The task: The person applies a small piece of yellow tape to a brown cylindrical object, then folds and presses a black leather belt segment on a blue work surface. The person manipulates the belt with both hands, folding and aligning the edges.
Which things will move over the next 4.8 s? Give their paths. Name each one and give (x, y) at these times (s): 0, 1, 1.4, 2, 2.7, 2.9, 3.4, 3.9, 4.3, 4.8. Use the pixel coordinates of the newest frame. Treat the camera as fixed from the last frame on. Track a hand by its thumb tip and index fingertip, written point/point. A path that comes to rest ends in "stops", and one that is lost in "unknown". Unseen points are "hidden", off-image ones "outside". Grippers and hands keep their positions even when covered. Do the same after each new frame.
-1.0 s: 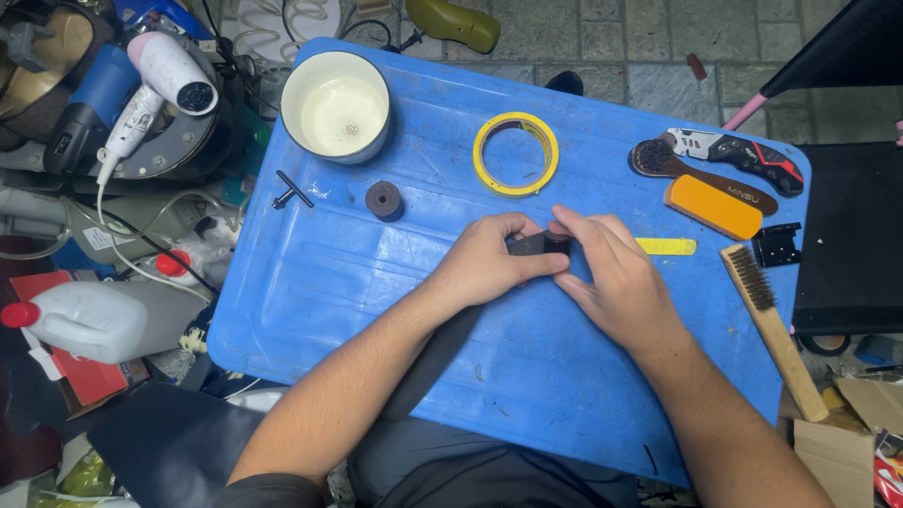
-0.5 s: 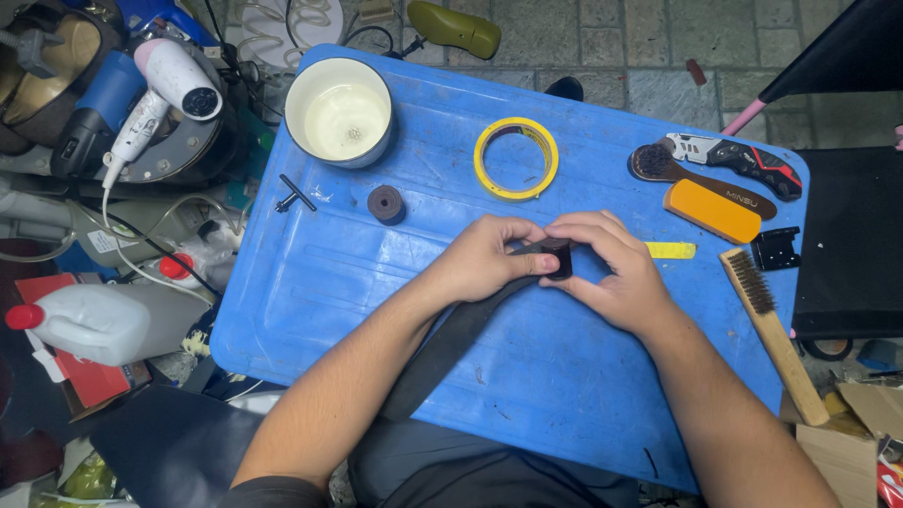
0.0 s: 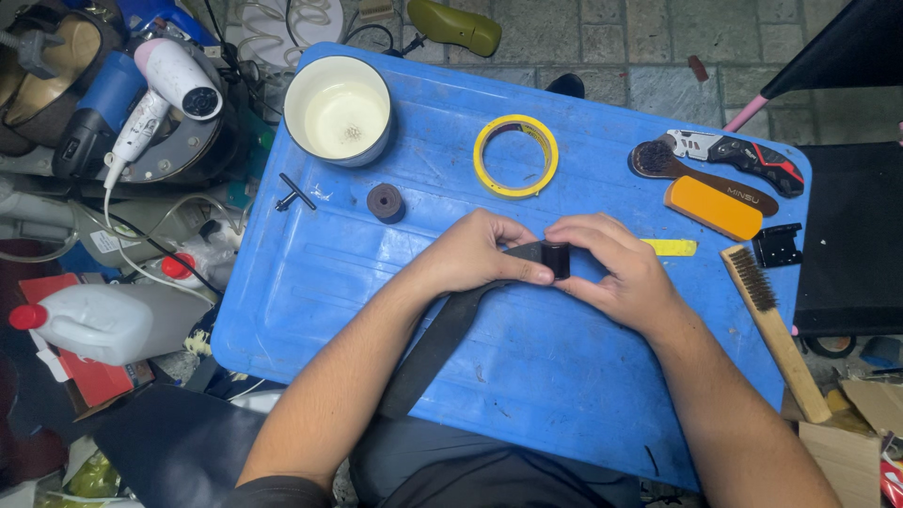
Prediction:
black leather belt strip: (456, 317) (454, 320) (447, 313) (451, 320) (451, 322) (455, 330) (464, 323) (453, 337) (454, 324) (459, 336)
left hand: (544, 276)/(541, 260) (550, 252)/(549, 241) (534, 269)/(525, 253) (554, 254)/(547, 246) (546, 268)/(536, 249) (555, 262)/(533, 251) (548, 272)/(548, 267) (563, 268)/(534, 254) (553, 263)/(551, 249) (563, 271)/(525, 260)

